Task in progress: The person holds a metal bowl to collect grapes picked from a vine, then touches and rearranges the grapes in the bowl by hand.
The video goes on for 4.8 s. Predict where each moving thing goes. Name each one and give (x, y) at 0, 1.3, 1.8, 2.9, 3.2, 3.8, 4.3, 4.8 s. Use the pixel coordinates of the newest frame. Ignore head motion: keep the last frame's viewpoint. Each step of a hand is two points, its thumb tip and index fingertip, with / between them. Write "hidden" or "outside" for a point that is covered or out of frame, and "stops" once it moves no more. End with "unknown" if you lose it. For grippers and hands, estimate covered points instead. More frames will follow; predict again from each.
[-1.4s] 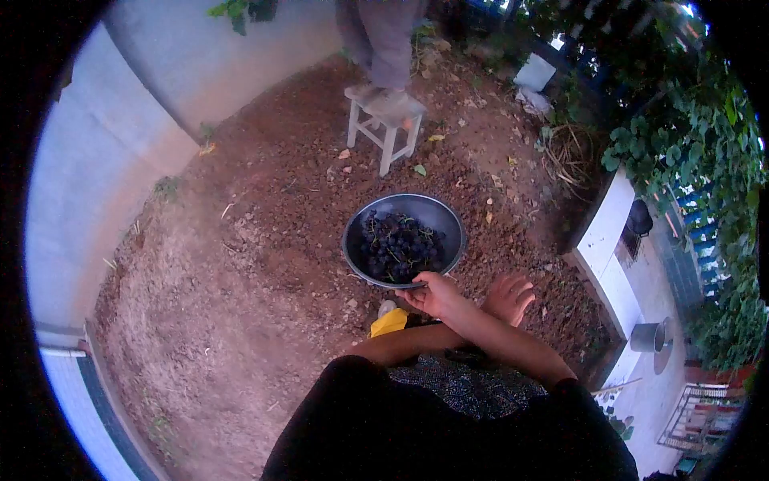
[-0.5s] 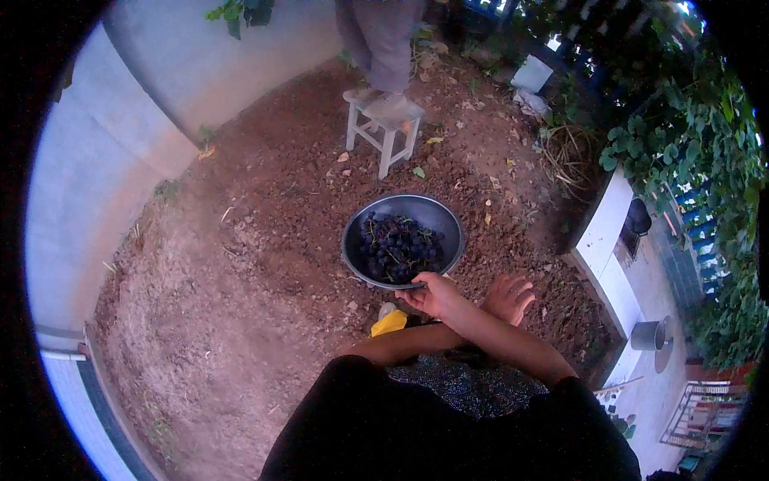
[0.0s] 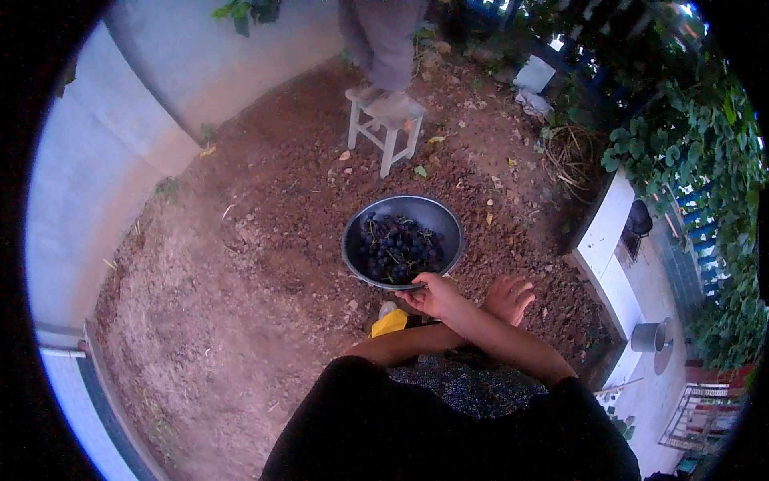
left hand: (522, 311)/(531, 293) (522, 310)/(530, 294) (522, 310)/(532, 297) (519, 302)/(526, 292) (513, 300)/(523, 289) (523, 285)/(533, 274) (522, 308)/(534, 294) (523, 309)/(537, 297)

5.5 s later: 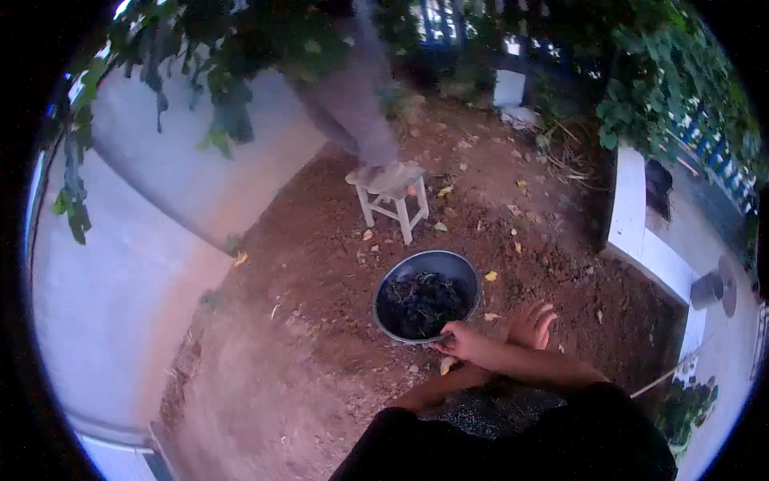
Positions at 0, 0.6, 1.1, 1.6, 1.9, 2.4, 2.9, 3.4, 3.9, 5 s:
metal bowl of grapes: (427, 297) (424, 296) (427, 296) (423, 297) (425, 295) (427, 293) (428, 294) (427, 296) (417, 287) (386, 296)
right hand: (441, 331)/(439, 329) (441, 328)/(442, 325) (440, 329)/(439, 326) (440, 329)/(437, 328) (440, 328)/(436, 327) (439, 332)/(437, 327) (438, 325)/(439, 325) (438, 329)/(437, 327) (438, 327)/(440, 324) (423, 333)/(424, 334)

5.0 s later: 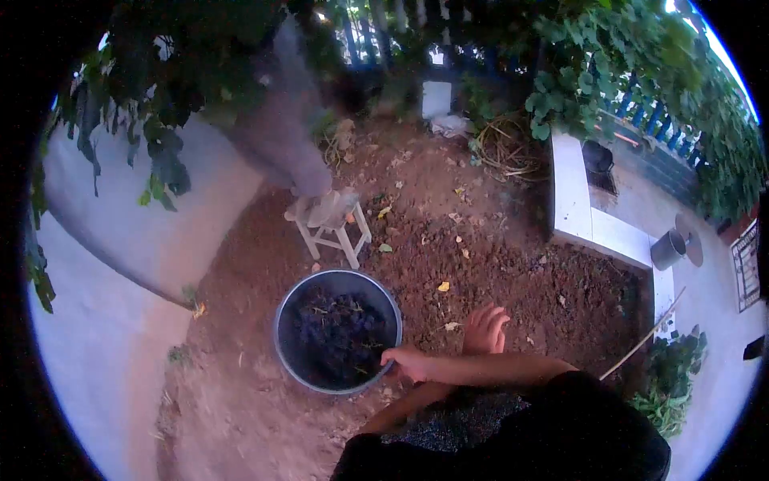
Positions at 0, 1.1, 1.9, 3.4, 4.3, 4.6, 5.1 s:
metal bowl of grapes: (338, 331) (347, 341) (382, 341) (320, 373) (291, 395) (302, 402) (307, 402)
left hand: (499, 324)/(506, 317) (498, 328)/(506, 317) (512, 303)/(519, 293) (443, 347)/(451, 336) (432, 406)/(441, 399) (448, 405)/(456, 397) (452, 406)/(460, 400)
right hand: (382, 360)/(383, 361) (383, 362)/(387, 364) (413, 351)/(402, 364) (345, 389)/(345, 397) (326, 415)/(329, 416) (338, 425)/(340, 424) (340, 423)/(342, 423)

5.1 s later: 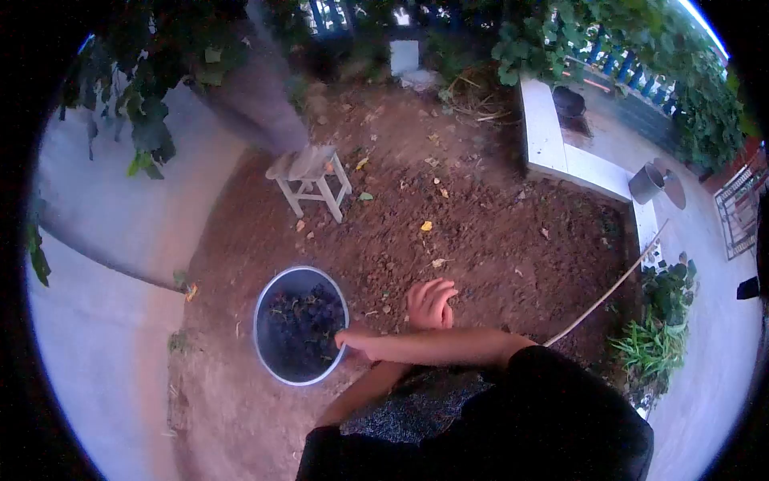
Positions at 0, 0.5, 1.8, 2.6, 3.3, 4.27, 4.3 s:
metal bowl of grapes: (300, 325) (302, 324) (301, 323) (305, 313) (304, 308) (251, 112) (252, 108)
left hand: (444, 300)/(451, 289) (440, 308)/(448, 296) (439, 303)/(443, 291) (434, 302)/(439, 291) (437, 298)/(440, 290) (318, 388)/(317, 387) (318, 399)/(318, 399)
right hand: (335, 343)/(338, 344) (335, 344)/(337, 343) (341, 341)/(345, 344) (336, 332)/(337, 335) (338, 328)/(337, 330) (274, 126)/(273, 140) (274, 121)/(273, 135)

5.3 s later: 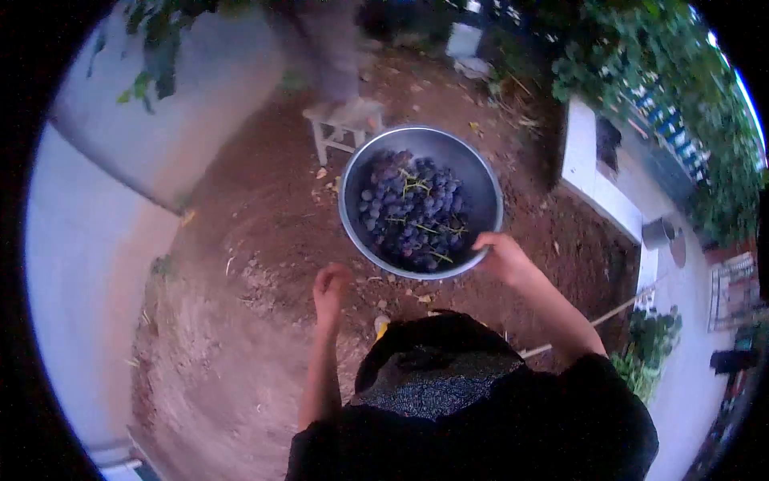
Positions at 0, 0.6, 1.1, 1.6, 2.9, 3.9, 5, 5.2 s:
metal bowl of grapes: (421, 202) (457, 228) (526, 267) (529, 276) (547, 305) (540, 323) (532, 302) (536, 299)
left hand: (340, 272)/(341, 268) (381, 222)/(373, 214) (673, 277)/(683, 276) (707, 300)/(715, 292) (346, 213)/(348, 213) (397, 189)/(398, 189) (382, 188)/(377, 191) (363, 200)/(361, 202)
right hand: (476, 237)/(475, 237) (486, 273)/(485, 271) (533, 310)/(533, 306) (536, 320)/(536, 315) (514, 332)/(511, 331) (501, 326)/(499, 327) stops

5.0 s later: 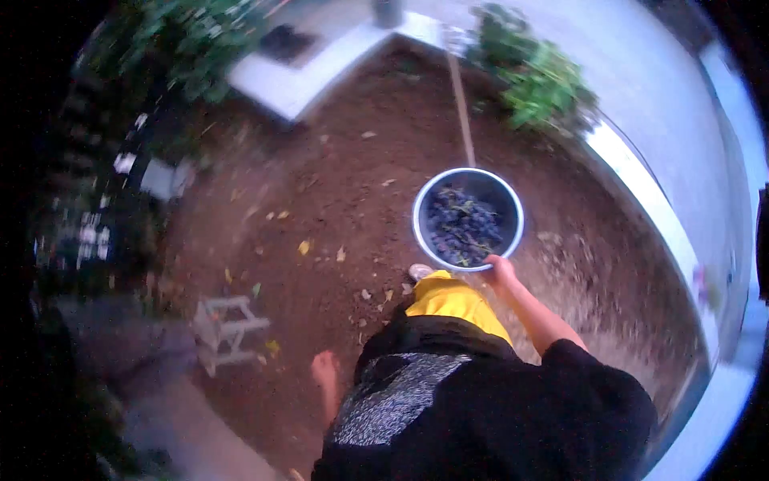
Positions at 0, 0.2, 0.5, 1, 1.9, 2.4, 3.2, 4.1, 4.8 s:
metal bowl of grapes: (467, 220) (466, 216) (453, 215) (432, 237) (417, 296) (406, 276) (412, 279) (410, 292) (408, 279)
left hand: (328, 352)/(331, 355) (344, 376)/(344, 375) (400, 415)/(399, 415) (514, 456)/(512, 454) (517, 462)/(513, 460) (483, 449)/(480, 448) (473, 455)/(467, 455) (481, 463)/(473, 464) (482, 463)/(477, 463)
right hand: (486, 258)/(484, 260) (488, 255)/(488, 258) (487, 243)/(490, 248) (495, 242)/(488, 254) (494, 283)/(487, 294) (479, 281)/(471, 289) (478, 289)/(484, 295) (480, 299)/(473, 309) (478, 286)/(475, 296)

